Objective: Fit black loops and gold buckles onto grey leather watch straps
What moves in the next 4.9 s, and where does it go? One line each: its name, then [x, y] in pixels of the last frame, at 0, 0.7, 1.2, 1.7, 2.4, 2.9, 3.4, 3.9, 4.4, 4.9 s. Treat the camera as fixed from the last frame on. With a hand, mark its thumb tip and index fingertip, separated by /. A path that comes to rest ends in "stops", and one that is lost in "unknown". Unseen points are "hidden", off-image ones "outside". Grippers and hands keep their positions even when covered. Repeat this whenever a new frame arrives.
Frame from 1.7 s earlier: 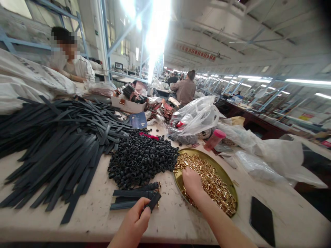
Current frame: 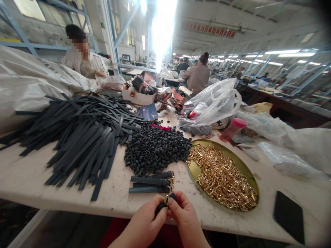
grey leather watch strap: [163, 205] [168, 212] [170, 216] [168, 222] [163, 186] [162, 189] [163, 209] [161, 214] [163, 210] [165, 206]
gold buckle: [167, 198] [167, 219] [169, 226] [167, 222] [171, 186] [169, 192] [163, 202] [156, 213] [156, 210] [158, 209]
small black loop: hidden hidden hidden hidden hidden [170, 182] [167, 207] [160, 215] [161, 210] [162, 207]
left hand: [167, 207]/[170, 212] [167, 217]/[164, 222] [170, 223]/[165, 228] [172, 229]/[163, 233] [165, 188]/[163, 193] [162, 191]/[162, 201] [165, 210]/[166, 222] [157, 214]/[156, 206] [155, 212]/[158, 202] [160, 210]/[154, 214]
right hand: [169, 200]/[169, 199] [171, 209]/[169, 213] [175, 210]/[171, 216] [170, 217]/[174, 221] [180, 156]/[180, 159] [171, 179]/[172, 187] [169, 208]/[166, 204] [162, 213]/[162, 210] [160, 214]/[158, 208] [163, 207]/[164, 202]

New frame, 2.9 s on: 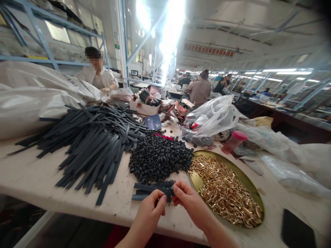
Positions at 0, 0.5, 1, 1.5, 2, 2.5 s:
grey leather watch strap: [165, 195] [166, 214] [163, 220] [165, 216] [167, 213] [172, 222]
gold buckle: [172, 198] [166, 208] [159, 218] [159, 215] [160, 215] [163, 221]
small black loop: [173, 188] [169, 212] [162, 221] [163, 216] [164, 214] [168, 224]
left hand: [165, 196]/[165, 207] [168, 215]/[168, 227] [160, 219]/[158, 211] [158, 217]/[161, 208] [163, 216]/[157, 220] [164, 221]/[161, 228]
right hand: [175, 185]/[175, 193] [172, 213]/[169, 210] [165, 218]/[165, 216] [163, 220]/[161, 214] [166, 214]/[166, 209] [185, 214]/[171, 219]

